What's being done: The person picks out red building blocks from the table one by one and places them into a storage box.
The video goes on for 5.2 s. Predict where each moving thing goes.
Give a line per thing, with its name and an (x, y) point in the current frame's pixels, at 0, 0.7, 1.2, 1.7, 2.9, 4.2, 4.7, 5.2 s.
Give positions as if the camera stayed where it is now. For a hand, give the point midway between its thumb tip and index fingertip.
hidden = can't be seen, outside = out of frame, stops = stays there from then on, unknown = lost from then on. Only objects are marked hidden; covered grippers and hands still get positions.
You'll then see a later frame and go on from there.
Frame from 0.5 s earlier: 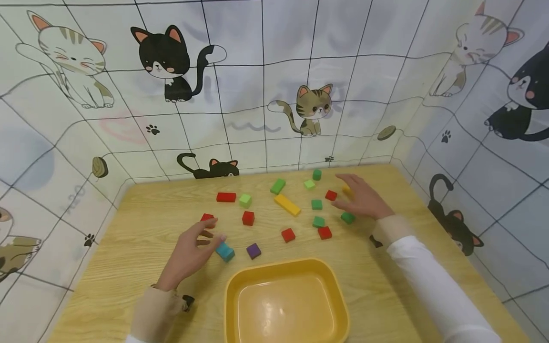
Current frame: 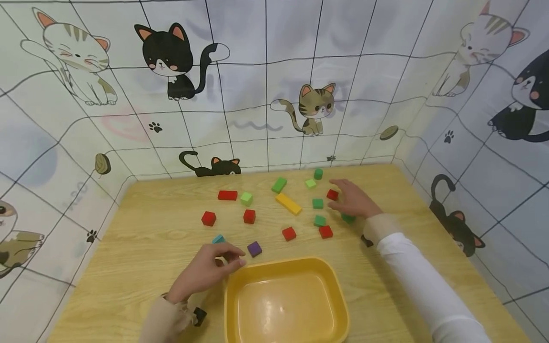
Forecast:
flat red square block: (332, 194) (331, 194) (332, 194) (334, 193) (307, 201) (255, 254) (248, 287) (247, 296)
right hand: (333, 193) (330, 194) (333, 196) (335, 193) (307, 204) (257, 258) (249, 292) (246, 301)

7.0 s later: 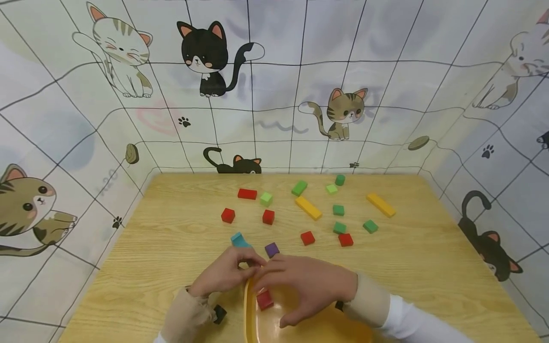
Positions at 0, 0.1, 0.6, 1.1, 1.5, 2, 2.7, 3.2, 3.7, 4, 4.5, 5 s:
flat red square block: (346, 239) (346, 239) (346, 239) (346, 239) (346, 239) (346, 239) (346, 239) (346, 239) (346, 234) (342, 229) (319, 233) (297, 261)
right hand: (270, 310) (271, 307) (290, 260) (312, 228) (325, 228) (336, 236) (344, 243) (347, 245) (346, 239) (342, 234) (319, 239) (297, 268)

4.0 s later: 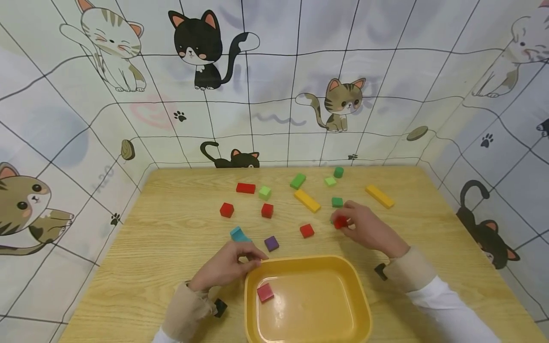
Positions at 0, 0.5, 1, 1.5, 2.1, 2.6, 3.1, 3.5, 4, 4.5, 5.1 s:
flat red square block: (341, 222) (318, 226) (296, 255) (288, 281) (288, 295) stops
right hand: (341, 227) (317, 232) (296, 261) (289, 287) (290, 299) (290, 301) (287, 309) (284, 301) (294, 249) (303, 229) (306, 238)

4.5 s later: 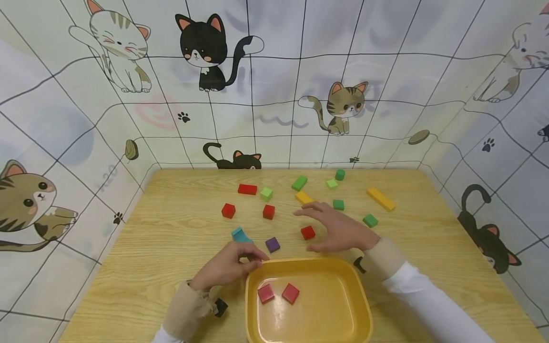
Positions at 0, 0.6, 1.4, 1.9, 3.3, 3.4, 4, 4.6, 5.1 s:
flat red square block: (308, 232) (308, 232) (309, 234) (312, 228) (310, 255) (311, 260) (313, 285) (316, 294) (318, 297)
right hand: (304, 231) (308, 240) (312, 239) (312, 233) (312, 261) (312, 266) (313, 293) (318, 302) (320, 301)

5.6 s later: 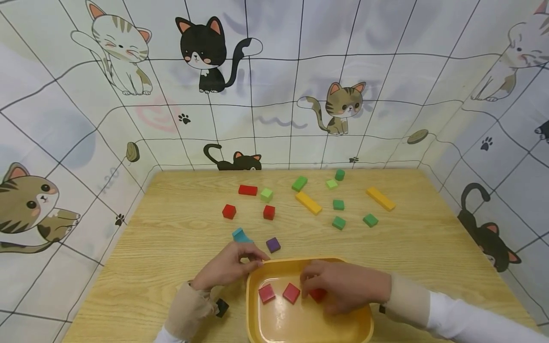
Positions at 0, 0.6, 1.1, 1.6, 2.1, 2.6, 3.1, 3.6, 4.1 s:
left hand: (268, 262) (269, 262) (268, 262) (269, 261) (269, 261) (266, 247) (251, 209) (247, 196) (245, 207)
right hand: (317, 306) (312, 267) (328, 240) (335, 252) (340, 256) stops

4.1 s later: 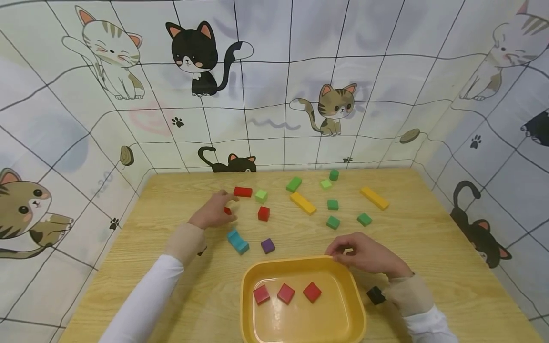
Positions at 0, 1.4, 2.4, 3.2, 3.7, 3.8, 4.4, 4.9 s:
red cube block: (226, 211) (231, 204) (280, 245) (320, 291) hidden hidden hidden (330, 320)
left hand: (239, 209) (241, 208) (289, 251) (326, 296) (340, 323) (339, 327) (339, 337) (348, 334)

